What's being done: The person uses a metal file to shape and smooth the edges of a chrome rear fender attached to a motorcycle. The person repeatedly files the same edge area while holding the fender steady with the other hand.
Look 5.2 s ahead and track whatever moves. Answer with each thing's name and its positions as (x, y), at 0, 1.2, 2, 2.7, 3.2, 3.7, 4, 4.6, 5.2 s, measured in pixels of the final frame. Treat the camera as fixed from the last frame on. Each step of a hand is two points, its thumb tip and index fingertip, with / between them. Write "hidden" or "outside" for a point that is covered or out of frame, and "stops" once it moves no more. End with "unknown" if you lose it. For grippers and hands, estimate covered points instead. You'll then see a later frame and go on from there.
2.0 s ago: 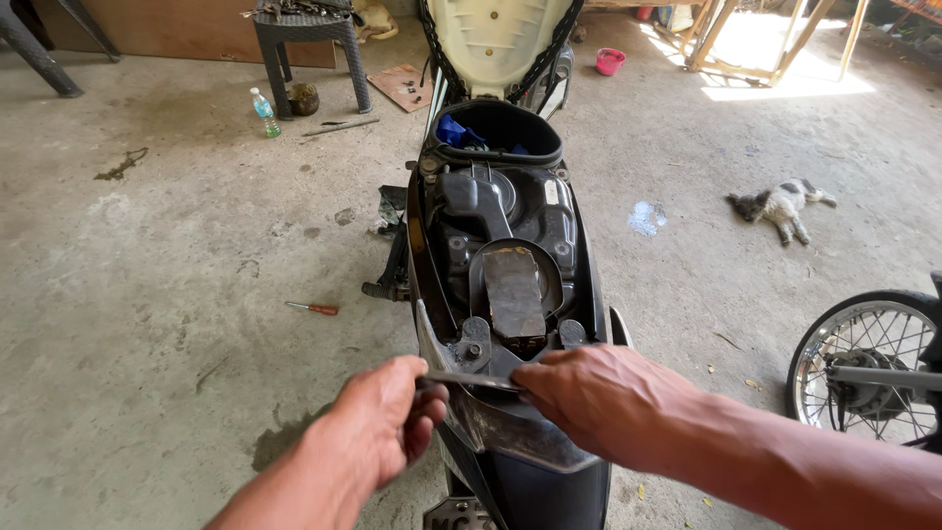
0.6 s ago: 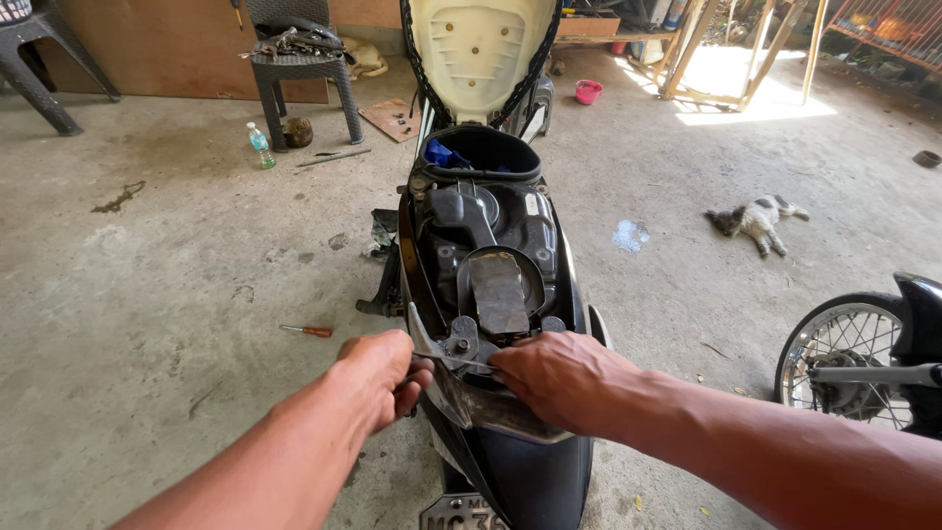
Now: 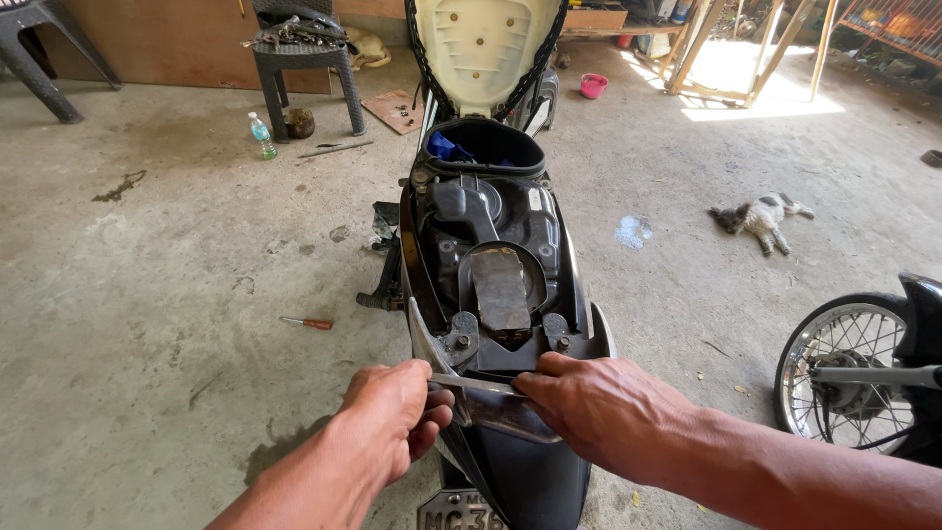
right hand: (537, 407)/(520, 384) (536, 412)/(519, 394) (534, 417)/(517, 393) (528, 399)/(519, 381) (515, 393)/(527, 387) (526, 389)/(545, 401) (521, 396)/(520, 396) (525, 396)/(521, 387) (526, 390)/(530, 388)

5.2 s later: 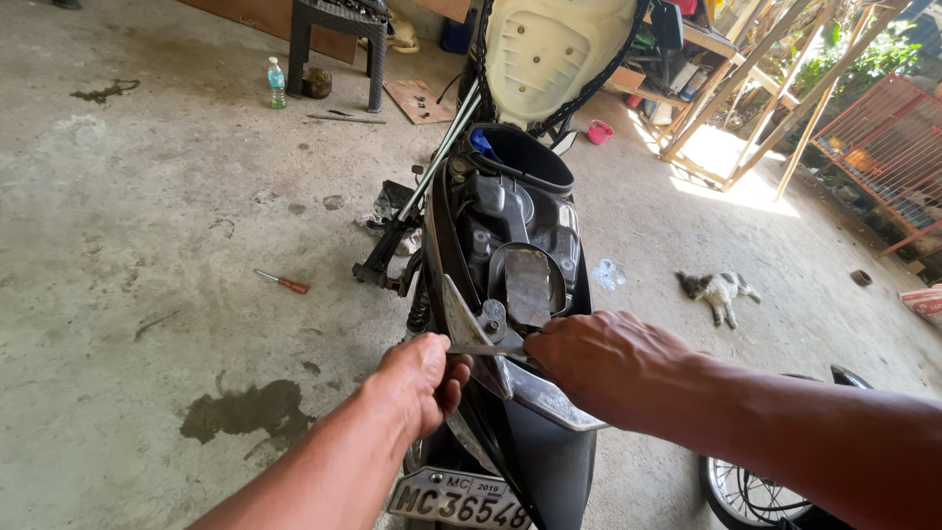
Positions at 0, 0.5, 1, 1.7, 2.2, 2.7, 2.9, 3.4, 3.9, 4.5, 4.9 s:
flat metal file: (493, 350) (490, 349) (486, 345) (499, 366) (501, 371) (495, 354) (495, 353) (497, 362) (500, 359) (505, 381) (504, 376)
left hand: (446, 347)/(462, 356) (444, 350)/(459, 350) (442, 346)/(458, 347) (447, 366)/(467, 371) (448, 371)/(468, 377) (449, 358)/(468, 363) (448, 355)/(468, 361) (447, 360)/(465, 365) (451, 351)/(471, 366) (450, 369)/(469, 383) (448, 364)/(467, 378)
right hand: (554, 368)/(553, 368) (552, 359)/(556, 368) (539, 355)/(558, 371) (555, 384)/(542, 369) (565, 388)/(549, 378) (550, 369)/(540, 364) (546, 369)/(545, 366) (557, 380)/(538, 365) (560, 375)/(546, 370) (562, 393)/(554, 390) (564, 391)/(554, 384)

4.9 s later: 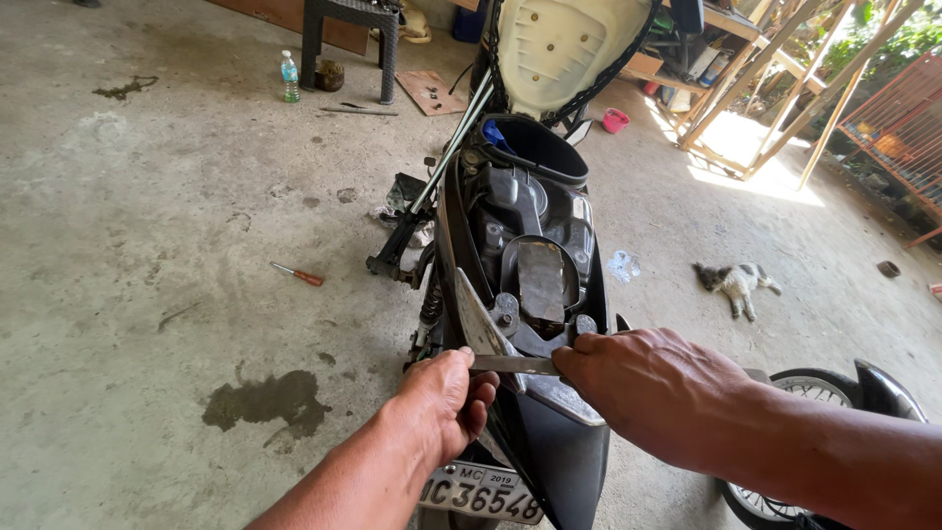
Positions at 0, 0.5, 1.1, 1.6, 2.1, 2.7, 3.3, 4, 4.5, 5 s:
flat metal file: (520, 365) (513, 353) (509, 342) (520, 364) (521, 352) (519, 343) (519, 346) (506, 333) (506, 340) (514, 346)
left hand: (462, 353)/(481, 367) (461, 347)/(481, 362) (457, 336)/(476, 348) (469, 354)/(487, 364) (468, 346)/(487, 353) (466, 341)/(487, 344) (464, 341)/(482, 344) (460, 335)/(478, 338) (460, 341)/(476, 339) (463, 340)/(484, 351)
right hand: (582, 381)/(571, 374) (577, 370)/(565, 362) (577, 361)/(579, 364) (583, 386)/(574, 378) (584, 375)/(570, 364) (577, 367)/(561, 353) (576, 365)/(559, 350) (563, 345)/(576, 357) (568, 355)/(575, 364) (577, 366)/(567, 363)

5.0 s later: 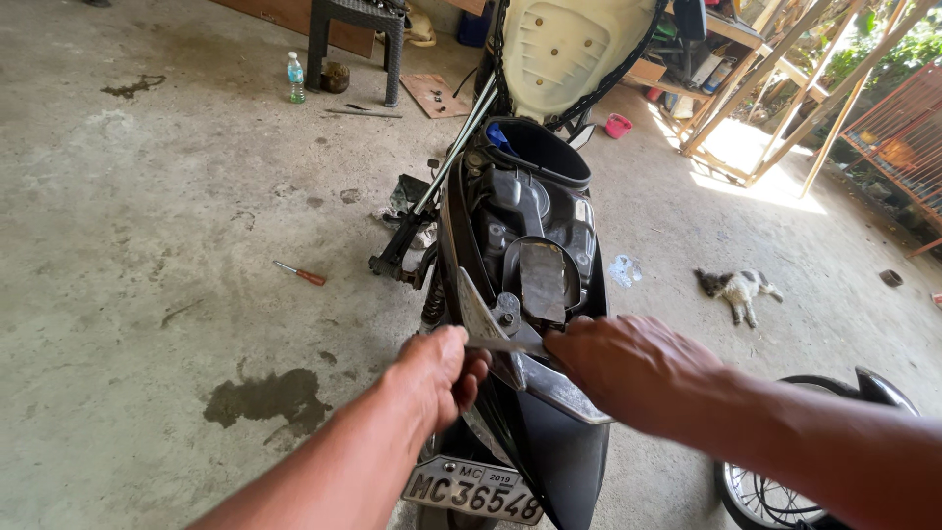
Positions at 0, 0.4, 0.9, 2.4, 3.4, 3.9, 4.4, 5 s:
flat metal file: (511, 346) (511, 362) (513, 367) (516, 357) (514, 364) (511, 344) (524, 382) (522, 370)
left hand: (460, 340)/(481, 351) (456, 348)/(479, 364) (459, 355)/(483, 373) (464, 337)/(481, 354) (459, 346)/(471, 357) (456, 329)/(477, 341) (461, 360)/(480, 380) (468, 356)/(491, 370)
right hand: (572, 366)/(562, 363) (566, 380)/(558, 370) (578, 388)/(561, 377) (566, 393)/(544, 360) (569, 399)/(547, 361) (568, 375)/(545, 353) (596, 407)/(576, 385) (583, 391)/(576, 387)

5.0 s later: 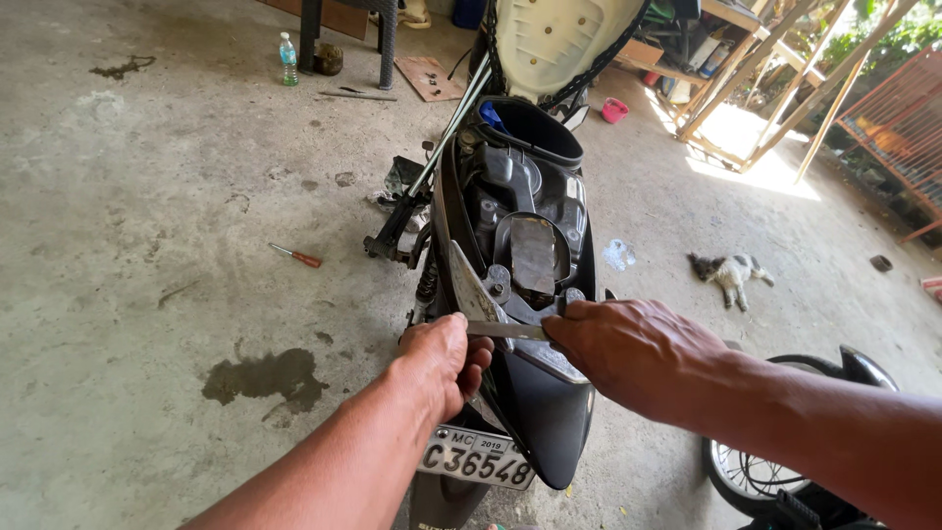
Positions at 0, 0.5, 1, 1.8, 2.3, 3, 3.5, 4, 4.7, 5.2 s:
right hand: (568, 346)/(562, 345) (565, 335)/(550, 331) (566, 327)/(547, 326) (564, 338)/(557, 338) (563, 338)/(562, 339) (552, 333)/(544, 326) (558, 338)/(550, 328) (568, 347)/(549, 326) (567, 352)/(545, 334) (578, 361)/(557, 338)

